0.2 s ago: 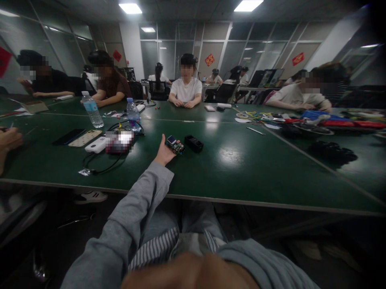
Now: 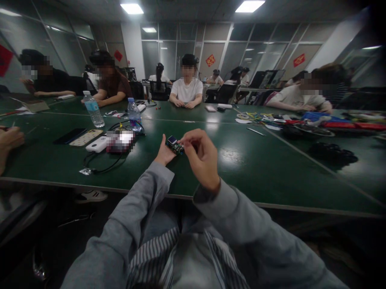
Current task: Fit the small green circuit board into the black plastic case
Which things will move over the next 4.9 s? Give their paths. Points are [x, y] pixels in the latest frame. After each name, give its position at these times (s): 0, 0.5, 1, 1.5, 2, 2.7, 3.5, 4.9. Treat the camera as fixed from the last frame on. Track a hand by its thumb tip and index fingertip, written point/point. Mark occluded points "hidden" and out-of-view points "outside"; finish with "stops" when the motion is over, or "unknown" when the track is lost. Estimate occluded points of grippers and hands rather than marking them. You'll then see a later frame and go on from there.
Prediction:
black plastic case: [194, 144] [194, 144] [192, 137] [178, 140] [176, 146] [180, 146] stops
left hand: [165, 135]/[176, 139] [164, 135]/[176, 139] [164, 135]/[176, 139] [165, 135]/[177, 139] [168, 134]/[176, 139] [175, 136]/[180, 140] [177, 137]/[184, 140] [176, 137]/[180, 142]
right hand: [187, 143]/[182, 141] [191, 146]/[196, 137] [192, 143]/[195, 133] [180, 147]/[182, 135] [176, 156]/[178, 140] [182, 144]/[184, 142] [184, 146]/[189, 145] [178, 148]/[183, 144]

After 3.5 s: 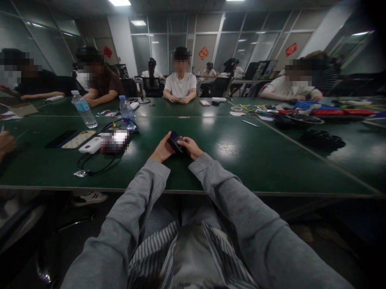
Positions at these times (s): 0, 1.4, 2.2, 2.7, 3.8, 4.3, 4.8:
black plastic case: [176, 142] [175, 143] [190, 130] [189, 139] [179, 133] [177, 135] [174, 139]
left hand: [171, 133]/[178, 135] [170, 134]/[175, 137] [164, 131]/[175, 136] stops
right hand: [178, 141]/[184, 141] [173, 144]/[178, 139] [188, 133]/[194, 127] [187, 141]/[193, 135] [180, 138]/[184, 129] [177, 139]/[181, 130] [174, 143]/[177, 133]

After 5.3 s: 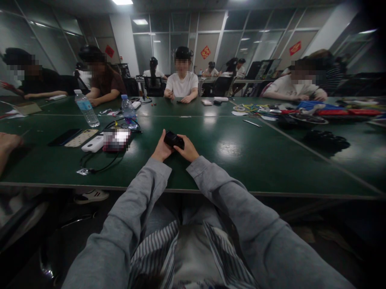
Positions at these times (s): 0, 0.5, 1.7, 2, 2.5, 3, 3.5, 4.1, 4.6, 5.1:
left hand: [165, 130]/[173, 135] [169, 132]/[174, 135] [174, 132]/[180, 135] [176, 133]/[179, 136] [178, 133]/[175, 136] [177, 134]/[175, 135] [177, 134]/[175, 135] [172, 131]/[179, 136] [168, 131]/[179, 135] [164, 131]/[174, 135]
right hand: [174, 146]/[177, 135] [177, 141]/[180, 139] [179, 141]/[186, 140] [180, 139]/[187, 139] [181, 137]/[188, 137] [181, 138]/[187, 138] [181, 137]/[187, 138] [179, 139]/[186, 139] [176, 140]/[180, 139] [174, 143]/[178, 132]

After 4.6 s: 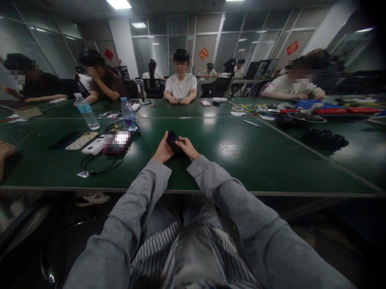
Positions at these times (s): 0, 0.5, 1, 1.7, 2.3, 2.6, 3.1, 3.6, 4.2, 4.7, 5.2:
black plastic case: [174, 142] [172, 139] [200, 132] [197, 138] [196, 137] [198, 139] [198, 139] [196, 138] [179, 135] [173, 143] [175, 144]
left hand: [167, 132]/[178, 136] [163, 132]/[173, 136] [160, 132]/[170, 136] [160, 133]/[170, 135] [161, 133]/[170, 135] [162, 133]/[171, 135] [163, 133]/[171, 135] [160, 133]/[172, 135] [158, 131]/[175, 132] [167, 133]/[173, 136] [170, 133]/[177, 136]
right hand: [175, 142]/[179, 140] [173, 144]/[177, 133] [199, 135]/[205, 127] [195, 140]/[200, 133] [189, 138]/[193, 129] [181, 145]/[179, 143] [181, 145]/[178, 147] [196, 142]/[201, 134] [180, 136]/[183, 130] [172, 149]/[174, 138] [176, 143]/[179, 140]

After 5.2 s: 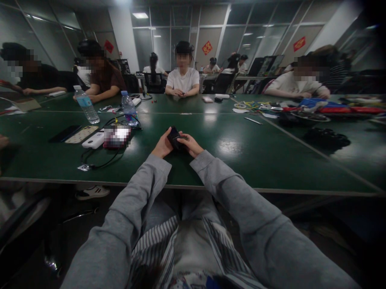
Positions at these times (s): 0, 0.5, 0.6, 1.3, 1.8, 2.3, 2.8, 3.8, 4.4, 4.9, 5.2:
black plastic case: [176, 139] [177, 139] [177, 139] [182, 134] [179, 138] [176, 138] [186, 124] [197, 133] [196, 133] [196, 133] [193, 124]
left hand: [171, 128]/[178, 131] [172, 128]/[180, 131] [173, 128]/[180, 131] [180, 135]/[177, 132] [174, 129]/[179, 133] [169, 128]/[177, 132] [163, 127]/[173, 131] stops
right hand: [177, 138]/[180, 135] [178, 138]/[184, 137] [178, 138]/[185, 137] [184, 133]/[190, 134] [180, 138]/[186, 136] [175, 141]/[178, 136] [185, 132]/[192, 119] [196, 135]/[201, 129] [195, 138]/[199, 130] [196, 138]/[199, 129] [192, 130]/[198, 120]

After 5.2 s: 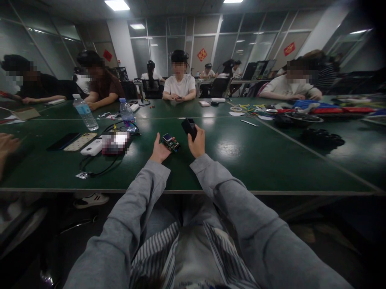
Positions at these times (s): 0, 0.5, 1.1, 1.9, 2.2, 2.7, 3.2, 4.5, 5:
black plastic case: [190, 129] [176, 133] [172, 138] [170, 140] [169, 143] [171, 142] [173, 143] [179, 138] [174, 143]
left hand: [159, 133]/[171, 136] [159, 133]/[171, 136] [159, 134]/[171, 136] [159, 133]/[170, 136] [160, 132]/[170, 135] [165, 132]/[173, 135] [167, 132]/[176, 134] [178, 141]/[174, 135] [164, 132]/[177, 137]
right hand: [190, 135]/[195, 125] [177, 141]/[180, 129] [175, 143]/[176, 133] [172, 146]/[173, 134] [169, 151]/[171, 137] [175, 141]/[177, 138] [175, 144]/[179, 140] [180, 139]/[187, 139] [175, 144]/[180, 143]

